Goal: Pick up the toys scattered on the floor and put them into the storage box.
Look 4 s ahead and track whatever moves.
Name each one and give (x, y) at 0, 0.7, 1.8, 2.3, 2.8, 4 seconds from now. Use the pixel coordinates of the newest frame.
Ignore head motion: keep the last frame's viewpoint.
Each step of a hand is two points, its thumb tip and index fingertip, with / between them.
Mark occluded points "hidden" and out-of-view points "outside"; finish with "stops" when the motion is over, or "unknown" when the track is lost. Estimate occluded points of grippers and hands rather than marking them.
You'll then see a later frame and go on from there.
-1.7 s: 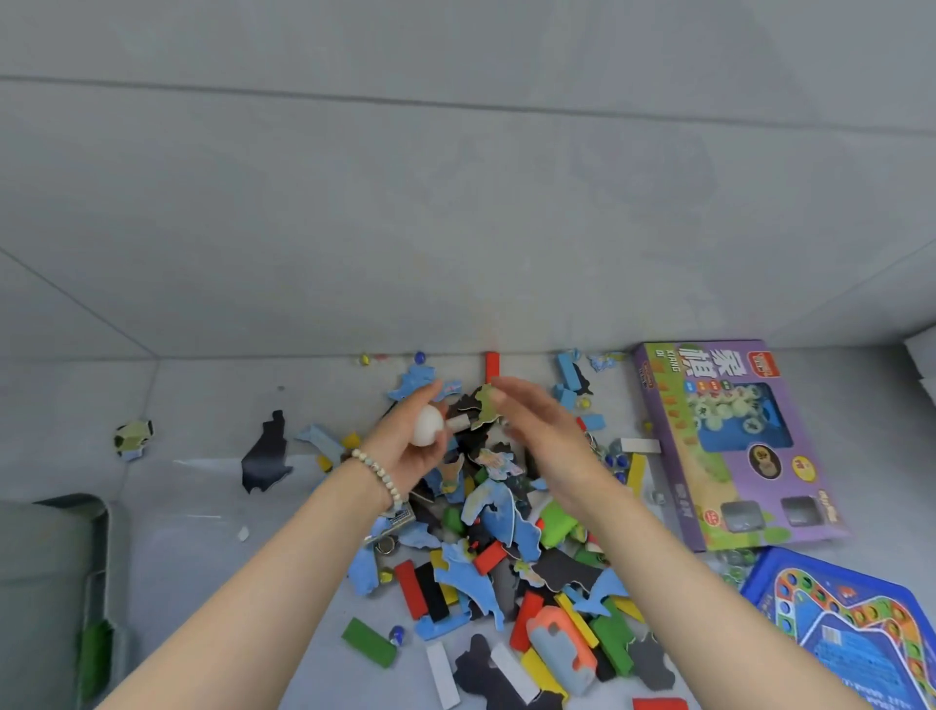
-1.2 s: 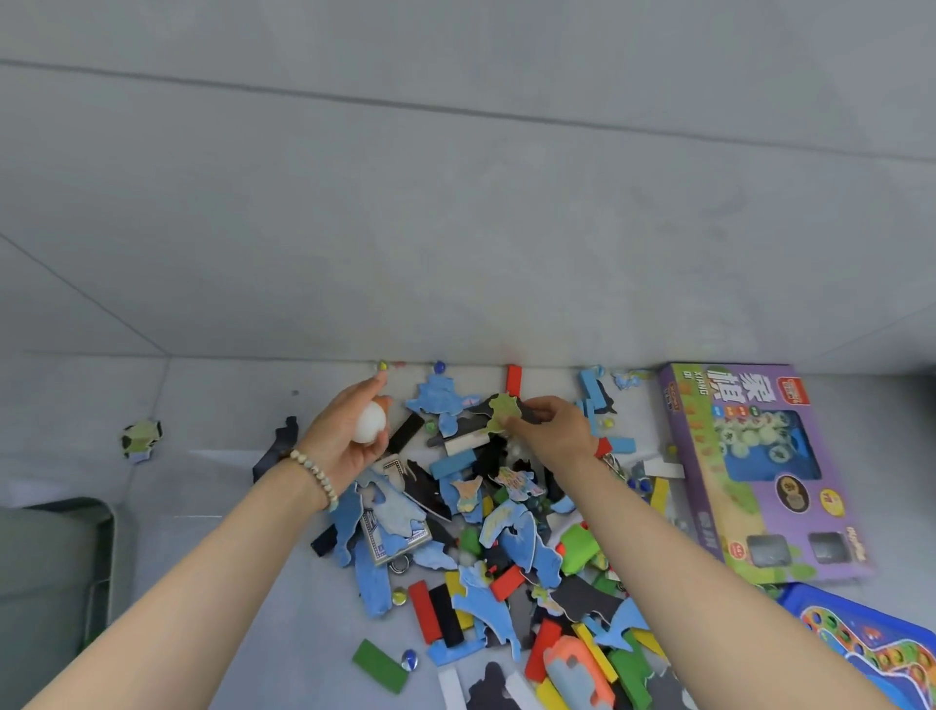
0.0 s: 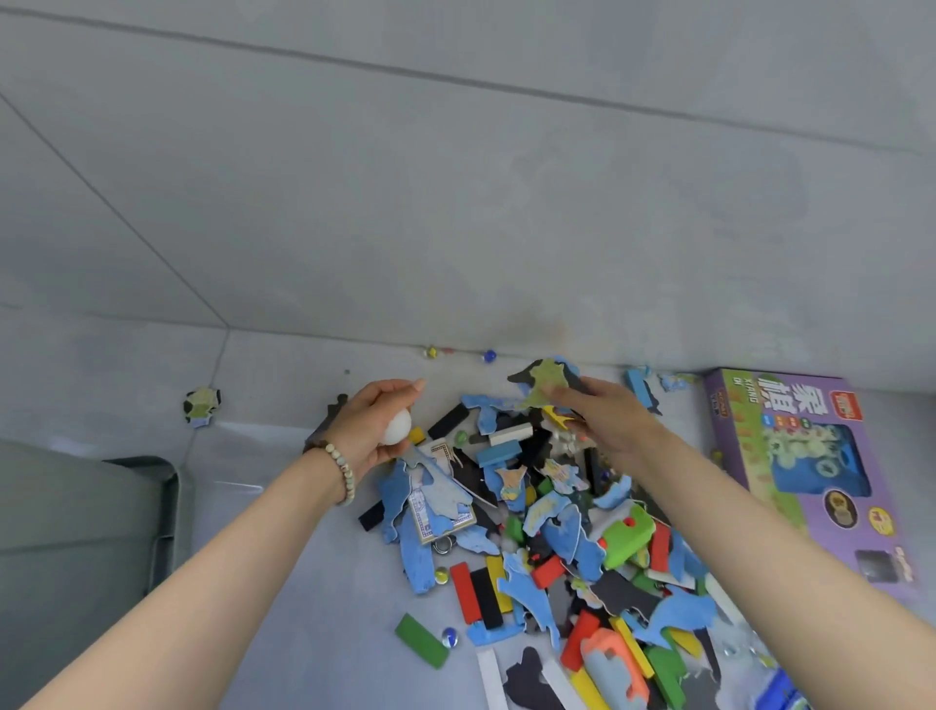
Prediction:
white ball: (395, 426) (382, 529) (456, 619) (367, 547) (383, 550) (410, 540)
bunch of green and blue puzzle pieces: (546, 381) (561, 482) (535, 553) (497, 458) (449, 447) (473, 449)
left hand: (421, 380)/(415, 384) (420, 481)/(415, 485) (512, 596)/(500, 584) (403, 500)/(395, 512) (412, 505)/(406, 502) (440, 501)/(434, 510)
right hand: (541, 390)/(540, 393) (554, 500)/(594, 468) (531, 585)/(549, 566) (488, 496)/(503, 480) (449, 472)/(456, 465) (473, 488)/(470, 471)

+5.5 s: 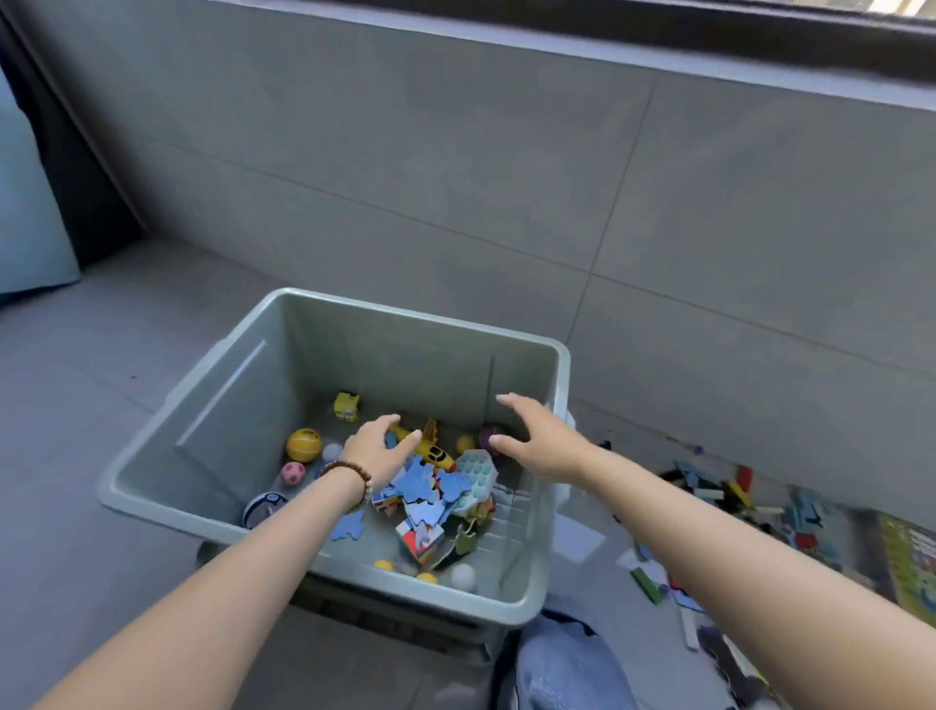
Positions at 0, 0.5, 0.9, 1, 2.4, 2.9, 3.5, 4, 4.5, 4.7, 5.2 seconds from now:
black animal-shaped puzzle piece: (597, 459) (597, 459) (597, 459) (597, 459) (546, 414) (583, 440) (641, 437) (645, 463) (667, 481) (689, 492) (658, 497)
light blue branched puzzle piece: hidden hidden (698, 470) (698, 470) (698, 470) (698, 470) (688, 475) (696, 491) (722, 473) (704, 468) (663, 473)
left hand: (420, 429)/(398, 415) (659, 421)/(637, 398) (626, 462)/(598, 442) (621, 463)/(592, 444) (563, 417)/(552, 430) (595, 450)/(578, 439) (656, 435)/(655, 436) (652, 455)/(663, 465) (670, 457)/(687, 475) (686, 452)/(717, 480) (668, 477)/(671, 476)
right hand: (490, 432)/(497, 389) (783, 486)/(792, 448) (723, 508)/(729, 486) (710, 502)/(714, 482) (654, 463)/(654, 448) (675, 462)/(677, 451) (685, 475)/(701, 470) (690, 503)/(706, 498) (727, 481)/(725, 494) (709, 482)/(708, 486) (732, 521)/(738, 514)

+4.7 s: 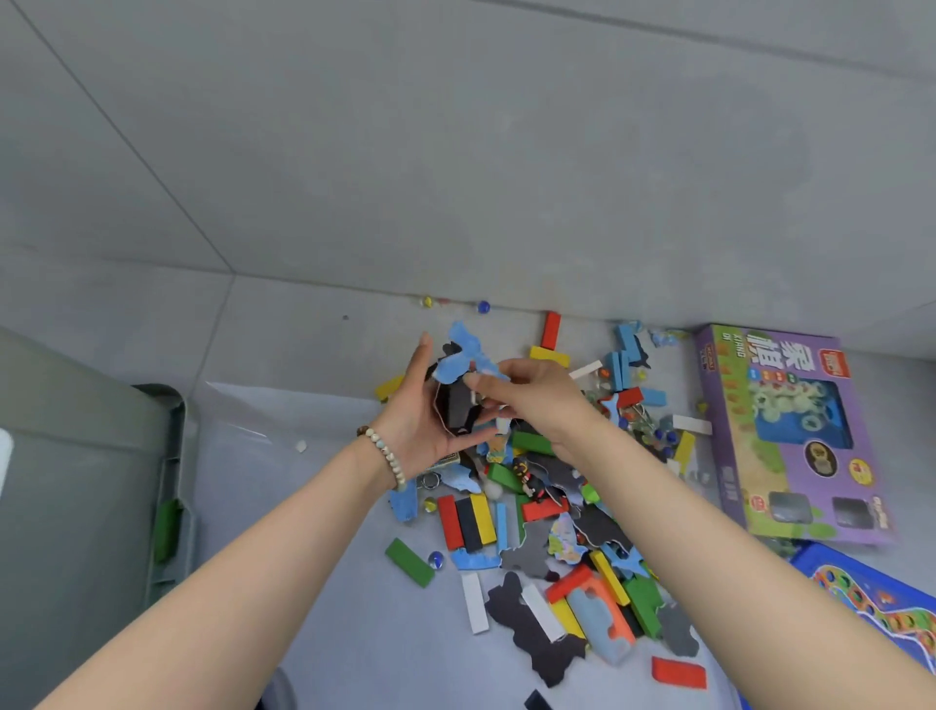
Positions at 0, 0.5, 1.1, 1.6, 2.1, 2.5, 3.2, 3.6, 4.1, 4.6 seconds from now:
black animal-shaped puzzle piece: (450, 401) (408, 421) (384, 453) (383, 454) (363, 465) (386, 414) hidden hidden hidden hidden
light blue branched puzzle piece: (465, 356) (409, 380) (384, 410) (377, 412) (366, 419) (391, 361) hidden hidden hidden hidden
small blue puzzle piece: hidden hidden hidden (483, 449) (424, 440) (463, 383) hidden hidden hidden hidden
left hand: (431, 338)/(491, 366) (414, 386)/(424, 379) (394, 421)/(400, 420) (393, 423)/(398, 421) (371, 424)/(383, 431) (397, 366)/(421, 381) unknown
right hand: (471, 380)/(474, 384) (522, 421)/(535, 398) (472, 440)/(497, 425) (481, 447)/(490, 442) (425, 426)/(439, 421) (457, 374)/(475, 366) unknown

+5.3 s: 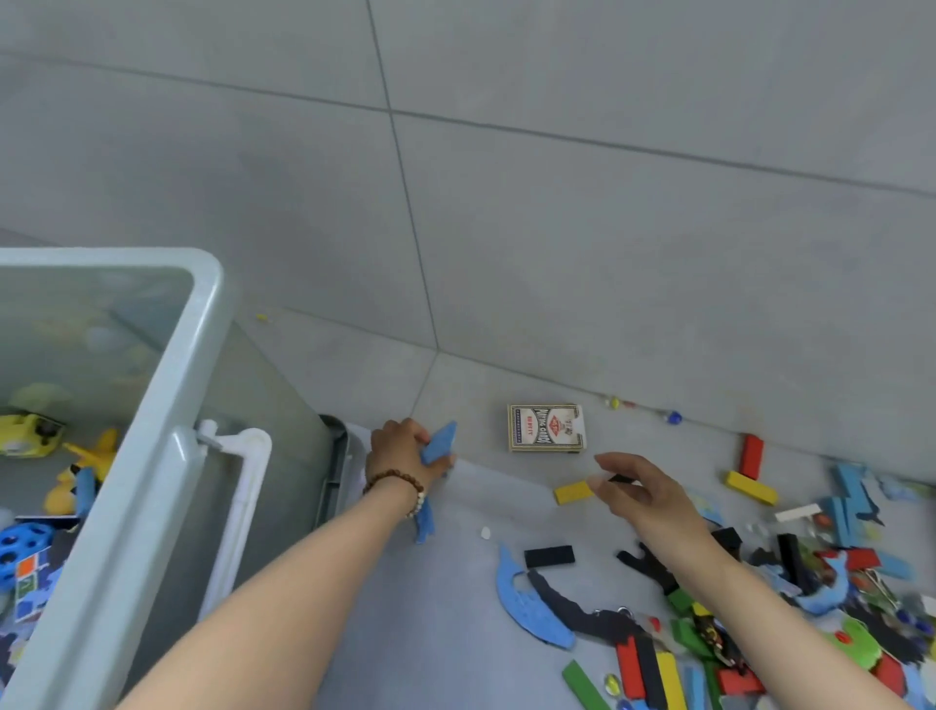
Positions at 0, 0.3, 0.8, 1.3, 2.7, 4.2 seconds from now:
blue angular puzzle piece: (439, 442) (476, 431) (568, 502) (588, 517) (467, 582) (482, 491)
narrow blue puzzle piece: (424, 520) (420, 509) (414, 490) (465, 495) (453, 602) hidden
curved blue puzzle piece: (526, 608) (526, 608) (526, 608) (526, 608) (528, 603) (500, 537)
long curved black puzzle piece: (582, 615) (582, 615) (582, 615) (582, 615) (458, 553) (495, 493)
black wooden block: (550, 556) (550, 556) (550, 556) (550, 556) (550, 556) (488, 508)
left hand: (455, 454)/(427, 444) (487, 440)/(470, 438) (439, 487)/(397, 483) (462, 497)/(468, 478) (467, 548)/(480, 541) (497, 496)/(509, 501)
right hand: (590, 479)/(591, 457) (586, 469)/(586, 452) (573, 480)/(556, 474) (587, 490)/(578, 480) (545, 629)/(551, 587) (568, 479)/(569, 459)

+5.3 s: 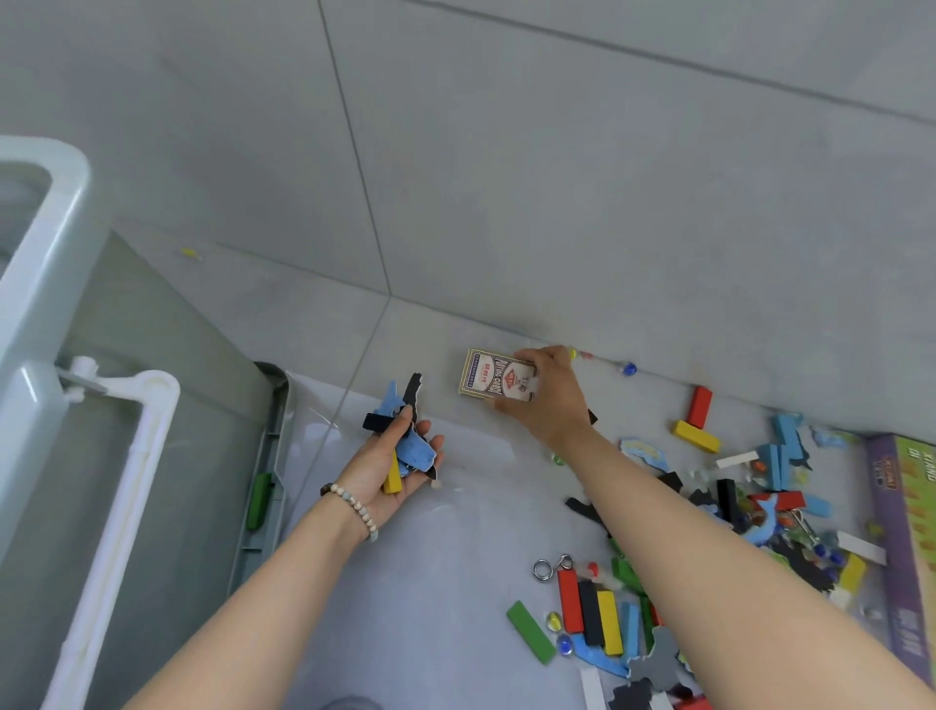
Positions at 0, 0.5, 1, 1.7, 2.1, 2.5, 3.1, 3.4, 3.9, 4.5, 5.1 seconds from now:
playing card box: (497, 376) (580, 335) outside (27, 509) (27, 509) hidden hidden hidden hidden hidden hidden
blue angular puzzle piece: (392, 405) (445, 316) outside hidden hidden hidden hidden hidden hidden hidden hidden
curved blue puzzle piece: (415, 451) (461, 393) outside hidden hidden hidden hidden hidden hidden hidden hidden
long curved black puzzle piece: (412, 410) (476, 329) hidden hidden hidden hidden hidden hidden hidden hidden hidden
black wooden block: (382, 425) (417, 330) hidden hidden hidden hidden hidden hidden hidden hidden hidden
yellow wooden block: (392, 474) (427, 429) outside hidden hidden hidden hidden hidden hidden hidden hidden
blue dolphin puzzle piece: hidden hidden hidden hidden outside outside (794, 680) (825, 674) (767, 649) (686, 553) (661, 560)
white wooden block: hidden hidden hidden hidden hidden hidden hidden hidden hidden (835, 601) (773, 579)
red wooden block: hidden hidden hidden hidden hidden hidden hidden hidden hidden (780, 597) (733, 577)
left hand: (413, 412)/(425, 417) (470, 318)/(476, 356) outside outside (597, 498)/(548, 459) (685, 582)/(633, 535) (742, 638)/(734, 643) (730, 624)/(719, 617) (781, 623)/(785, 643) (686, 546)/(685, 550) (664, 556)/(662, 554)
right hand: (491, 399)/(513, 356) (604, 307)/(561, 354) outside (4, 353)/(133, 254) outside outside/(874, 681) (806, 678)/(831, 672) (839, 657)/(858, 635) (777, 616)/(773, 598) (795, 581)/(819, 592) (729, 575)/(767, 556)

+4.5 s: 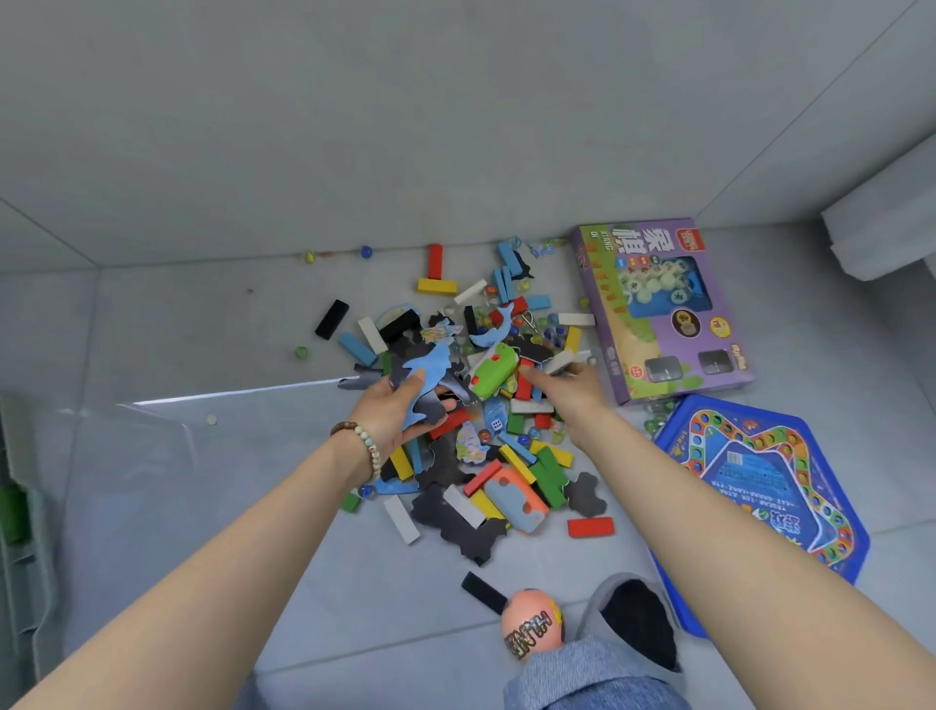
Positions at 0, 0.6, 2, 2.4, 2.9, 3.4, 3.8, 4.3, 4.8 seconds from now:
blue dolphin puzzle piece: (426, 375) (418, 391) (318, 349) (313, 358) hidden hidden hidden hidden hidden
white wooden block: (557, 363) (517, 368) (346, 360) (343, 369) hidden hidden hidden hidden hidden
red wooden block: (525, 379) (492, 382) (293, 392) (293, 400) (319, 392) (309, 387) (342, 365) (376, 378) (388, 392)
large black puzzle piece: (411, 347) (411, 347) (417, 356) (403, 365) (350, 369) (340, 363) (372, 340) (410, 360) (417, 371)
small curved blue dolphin piece: (494, 328) (494, 328) (494, 328) (494, 328) (494, 328) (474, 330) (458, 333) (483, 335) (476, 352)
left hand: (424, 370)/(435, 375) (417, 386)/(429, 388) (335, 358)/(336, 359) (331, 364)/(334, 363) (363, 358)/(366, 361) (346, 353)/(347, 351) (380, 331)/(384, 331) (420, 351)/(420, 352) (429, 364)/(430, 370)
right hand: (521, 361)/(555, 364) (478, 379)/(518, 355) (421, 341)/(446, 348) (416, 366)/(428, 359) (376, 364)/(391, 361) (467, 309)/(507, 322) (446, 308)/(470, 320) (473, 341)/(483, 349) (460, 360)/(487, 351)

